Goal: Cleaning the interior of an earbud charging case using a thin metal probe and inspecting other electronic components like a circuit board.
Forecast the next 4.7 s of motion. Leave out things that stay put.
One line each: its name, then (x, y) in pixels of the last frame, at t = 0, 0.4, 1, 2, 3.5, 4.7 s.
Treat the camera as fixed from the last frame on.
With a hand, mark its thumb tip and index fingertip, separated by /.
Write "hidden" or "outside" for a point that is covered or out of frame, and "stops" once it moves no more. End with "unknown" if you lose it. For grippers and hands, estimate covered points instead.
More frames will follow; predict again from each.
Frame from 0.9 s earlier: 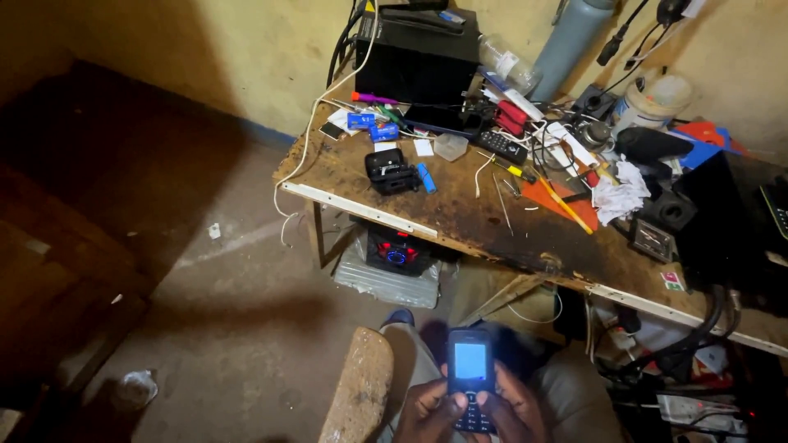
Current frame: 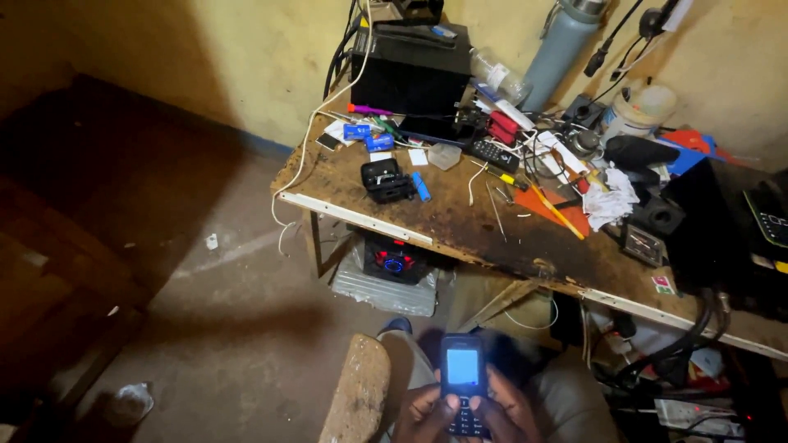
black keypad mobile phone: (463, 384) (463, 384) (464, 385) (461, 385) (429, 372) (481, 345)
left hand: (457, 399)/(476, 399) (454, 395)/(474, 398) (454, 400)/(476, 397) (450, 397)/(469, 388) (418, 370)/(433, 356) (501, 382)/(489, 329)
right hand: (472, 397)/(453, 365) (470, 397)/(451, 364) (474, 397)/(447, 370) (474, 415)/(446, 372) (453, 422)/(436, 384) (515, 352)/(503, 312)

